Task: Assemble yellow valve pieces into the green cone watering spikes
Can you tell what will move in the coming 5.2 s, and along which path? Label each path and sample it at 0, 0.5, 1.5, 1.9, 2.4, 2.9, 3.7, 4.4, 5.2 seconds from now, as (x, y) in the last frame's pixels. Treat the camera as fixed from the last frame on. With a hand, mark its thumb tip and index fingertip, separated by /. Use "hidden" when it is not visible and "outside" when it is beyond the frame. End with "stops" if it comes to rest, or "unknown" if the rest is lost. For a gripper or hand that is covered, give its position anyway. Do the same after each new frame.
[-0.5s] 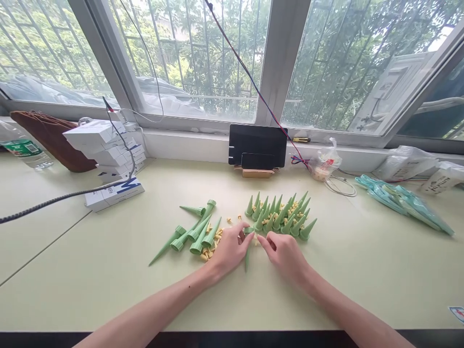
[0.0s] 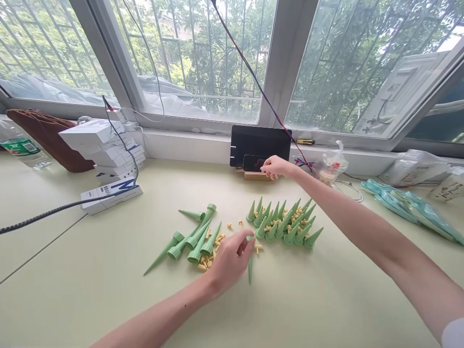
green cone watering spike: (250, 259) (251, 261) (250, 254) (251, 245) stops
right hand: (261, 171)/(265, 172) (260, 169)/(263, 169) (254, 255)/(264, 270) (253, 251)/(261, 265) (253, 252)/(261, 266) (253, 252)/(261, 266) (254, 257)/(263, 270) (254, 256)/(262, 270) (271, 209)/(282, 225)

